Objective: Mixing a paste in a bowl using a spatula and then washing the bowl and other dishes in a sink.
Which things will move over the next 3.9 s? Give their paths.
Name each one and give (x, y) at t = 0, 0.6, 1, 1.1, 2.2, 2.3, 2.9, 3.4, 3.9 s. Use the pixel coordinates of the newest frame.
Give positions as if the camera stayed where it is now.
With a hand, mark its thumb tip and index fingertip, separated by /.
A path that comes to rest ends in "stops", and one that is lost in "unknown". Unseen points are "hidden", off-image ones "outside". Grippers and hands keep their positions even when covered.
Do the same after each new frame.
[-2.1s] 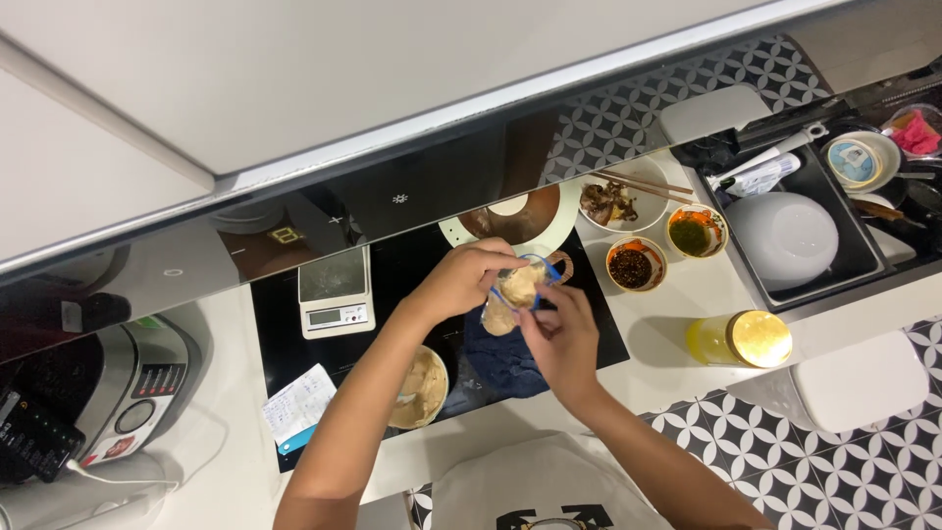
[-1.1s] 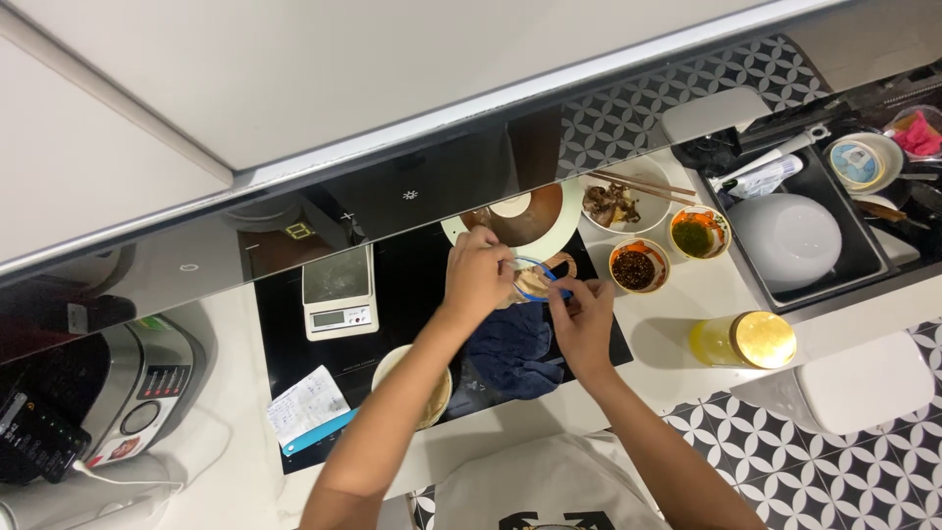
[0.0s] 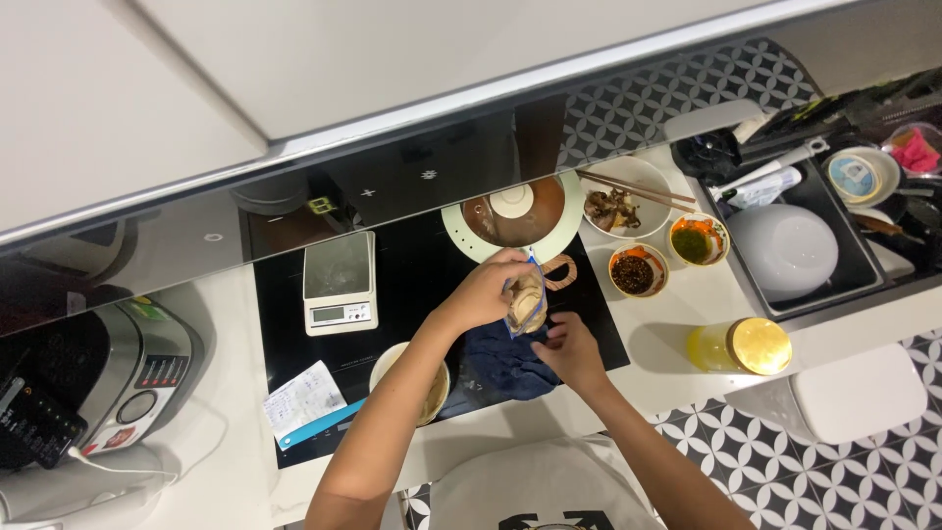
white ceramic bowl with floral pattern: (412, 384) (412, 384) (412, 384) (412, 384) (412, 384) (412, 384) (410, 387) (464, 364) (538, 318)
blue silicone spatula: (347, 411) (347, 411) (347, 411) (347, 411) (341, 404) (343, 404) (287, 406) (371, 470) (498, 442)
left hand: (505, 295)/(534, 271) (506, 286)/(517, 279) (502, 267)/(514, 263) (503, 256)/(516, 254) (362, 379)/(354, 369) (357, 417)/(346, 407) (344, 417)/(341, 395) (412, 414)/(408, 385) (455, 383)/(474, 349)
right hand: (541, 338)/(557, 317) (517, 336)/(555, 280) (507, 315)/(550, 248) (519, 295)/(558, 238) (500, 361)/(502, 345) (461, 371)/(453, 361) (440, 344)/(421, 342) (506, 336)/(470, 305) (576, 283)/(551, 255)

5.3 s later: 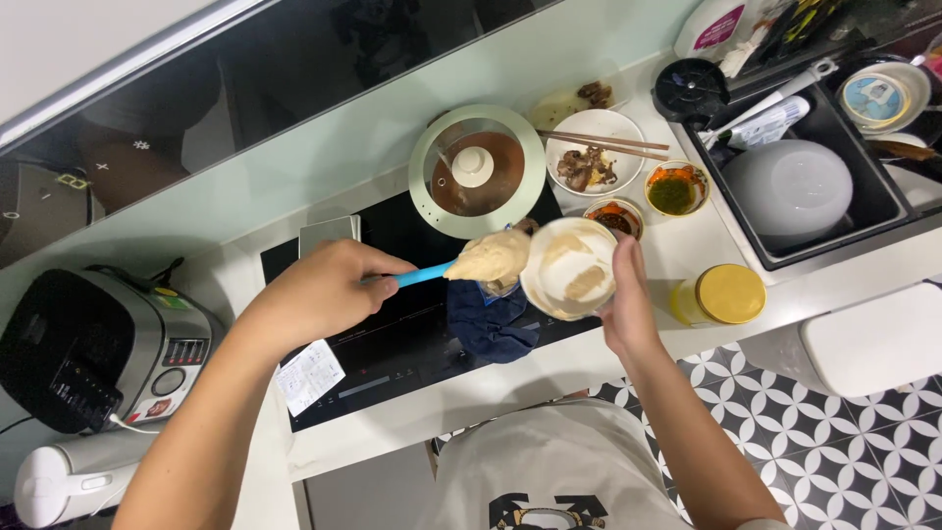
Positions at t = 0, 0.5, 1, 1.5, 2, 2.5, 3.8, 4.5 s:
clear zip bag with blue seal holding paste: (500, 284) (500, 284) (500, 284) (472, 266) (474, 283) (481, 285) (482, 276) (485, 278)
white ceramic bowl with floral pattern: (570, 269) (573, 317) (562, 308) (575, 302) stops
blue silicone spatula: (428, 274) (429, 283) (430, 289) (446, 273) (460, 283) (466, 284) (539, 319) (528, 335)
left hand: (399, 286)/(429, 270) (493, 284)/(494, 278) (473, 292)/(472, 283) (437, 298)/(430, 298) (451, 314)/(450, 314) (446, 312)/(442, 306) (510, 348)/(517, 332) (455, 276)/(465, 272)
right hand: (633, 243)/(603, 231) (615, 294)/(594, 292) (586, 278)/(597, 270) (492, 272)/(494, 285) (491, 282)/(499, 286) (493, 281)/(500, 286) (599, 264)/(595, 264) (501, 270)/(503, 251)

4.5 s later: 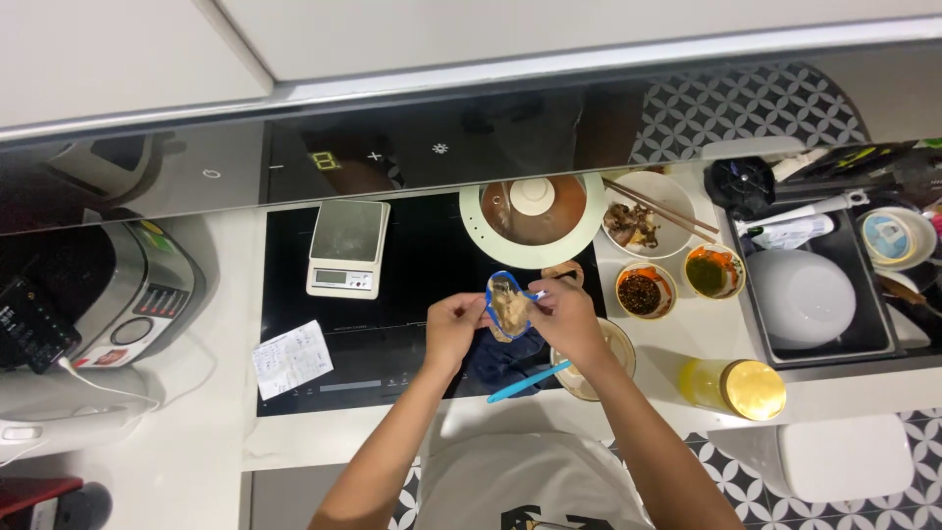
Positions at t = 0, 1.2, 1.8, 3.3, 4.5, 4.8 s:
clear zip bag with blue seal holding paste: (508, 308) (540, 278) (529, 271) (520, 285) stops
white ceramic bowl with floral pattern: (598, 359) (598, 359) (598, 359) (598, 359) (591, 353) (600, 338)
blue silicone spatula: (540, 377) (540, 377) (540, 377) (540, 377) (578, 327) (585, 366)
left hand: (479, 298)/(488, 297) (535, 258)/(544, 252) (509, 347)/(468, 306) (484, 340)/(466, 305) (531, 375)/(531, 344) (520, 425)/(519, 406)
right hand: (529, 305)/(534, 287) (532, 301)/(532, 298) (528, 306)/(533, 297) (633, 325)/(637, 324) (657, 335)/(595, 299) (685, 344)/(620, 278)

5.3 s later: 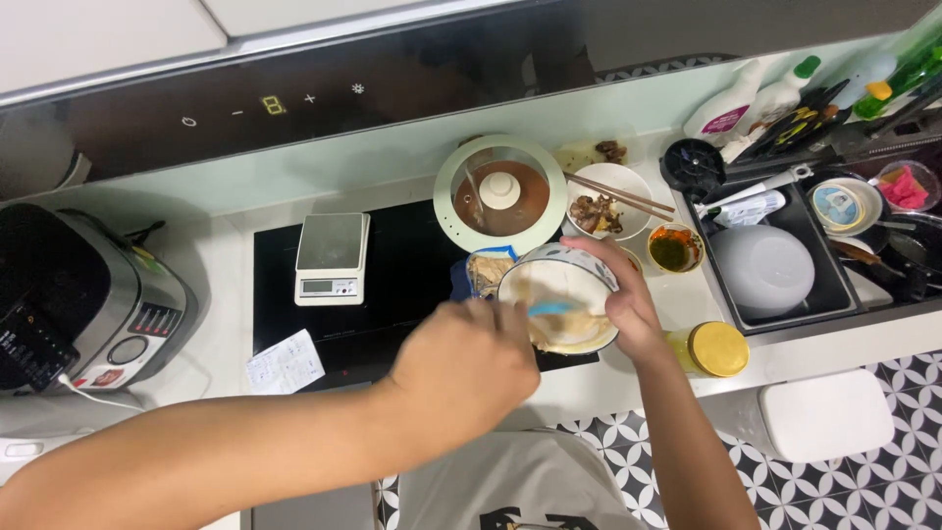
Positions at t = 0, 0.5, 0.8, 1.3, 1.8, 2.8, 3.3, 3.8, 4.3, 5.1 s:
white ceramic bowl with floral pattern: (559, 299) (555, 287) (582, 267) (602, 237) (558, 259) (637, 268) (631, 296) (569, 297) (609, 271) (605, 295)
blue silicone spatula: (540, 309) (534, 348) (510, 305) (525, 328) (501, 281) (459, 286) (453, 282) (521, 322) (493, 354) (560, 335)
left hand: (478, 370)/(473, 346) (498, 368)/(518, 351) (490, 345)/(506, 319) (465, 400)/(492, 340) (435, 328)/(461, 283) (423, 334)/(433, 299) (424, 321)/(435, 291) (482, 351)/(496, 324) (428, 412)/(463, 350) (488, 377)/(514, 329)
right hand: (634, 296)/(576, 240) (591, 268)/(565, 232) (653, 237)/(600, 209) (675, 192)/(626, 186) (568, 212)/(548, 202) (706, 243)/(657, 233) (692, 299)/(641, 270) (645, 290)/(586, 274) (685, 258)/(620, 242) (666, 278)/(603, 241)

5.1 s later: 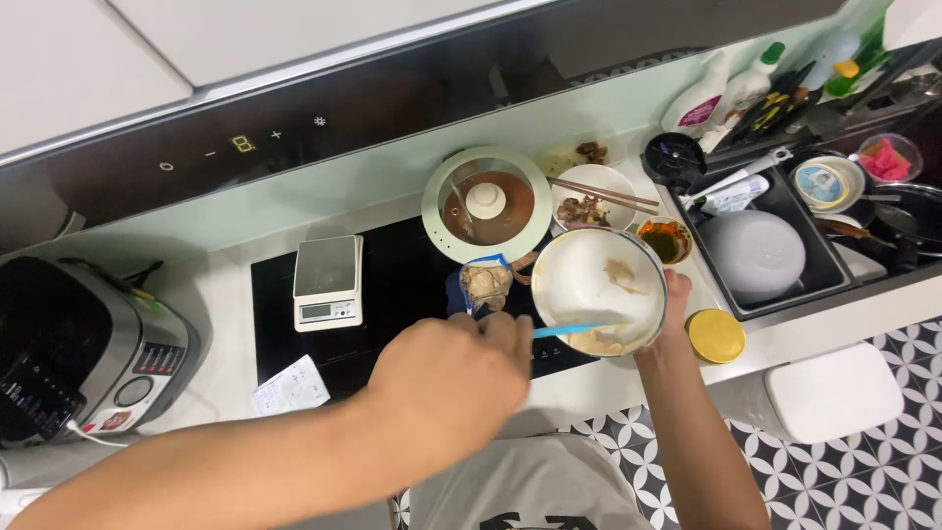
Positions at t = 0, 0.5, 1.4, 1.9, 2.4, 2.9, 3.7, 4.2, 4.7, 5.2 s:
white ceramic bowl with floral pattern: (599, 291) (598, 312) (577, 290) (601, 268) (597, 285) (591, 278) (626, 263) (585, 255) (596, 255) (587, 279)
blue silicone spatula: (556, 330) (568, 322) (545, 380) (530, 339) (504, 302) (516, 343) (458, 304) (505, 325) (506, 329) (530, 301)
left hand: (489, 375)/(511, 327) (507, 378)/(496, 354) (518, 400)/(540, 409) (477, 395)/(502, 343) (449, 360)/(469, 307) (494, 379)/(511, 367) (426, 318)/(432, 311) (463, 328)/(475, 321) (460, 331)/(473, 323) (467, 350)/(497, 309)
right hand: (657, 270)/(594, 239) (690, 299)/(575, 240) (619, 255)/(577, 258) (670, 240)/(608, 230) (645, 248)/(594, 242) (618, 259)/(590, 259) (686, 237)/(634, 228) (620, 233)/(597, 209) (598, 291)/(604, 204) (666, 286)/(593, 260)

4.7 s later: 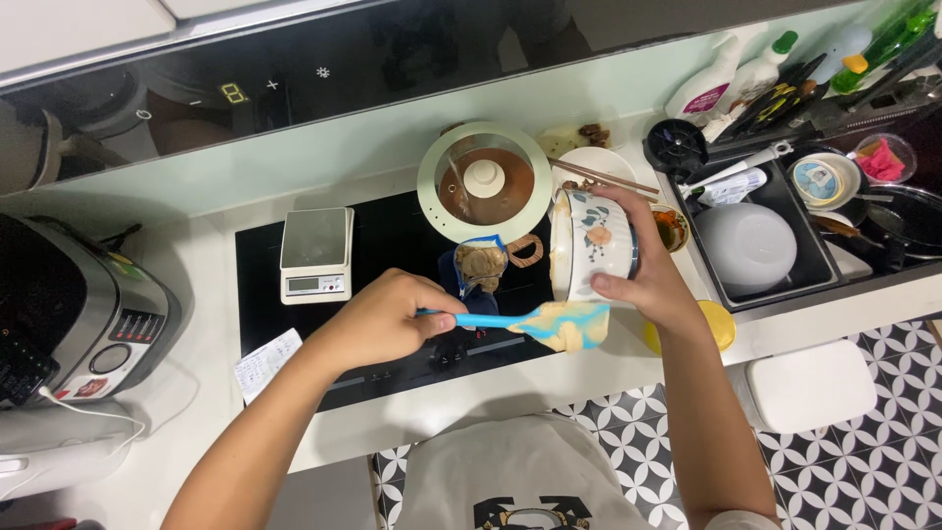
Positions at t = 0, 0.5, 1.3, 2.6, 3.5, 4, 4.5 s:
white ceramic bowl with floral pattern: (592, 246) (580, 269) (586, 270) (589, 276) (618, 252) (583, 266) (591, 262)
blue silicone spatula: (497, 321) (524, 293) (476, 285) (530, 345) (558, 319) (492, 302) (466, 293)
left hand: (450, 323)/(464, 314) (458, 343)/(489, 302) (390, 344)/(450, 279) (491, 381)/(530, 354) (496, 380)/(530, 325) (446, 356)/(460, 312) (441, 348)/(446, 313)
right hand: (593, 284)/(601, 193) (661, 278)/(587, 250) (663, 231)/(582, 222) (652, 275)/(595, 205) (709, 249)/(645, 212) (647, 240)/(586, 208) (634, 244)/(590, 228)

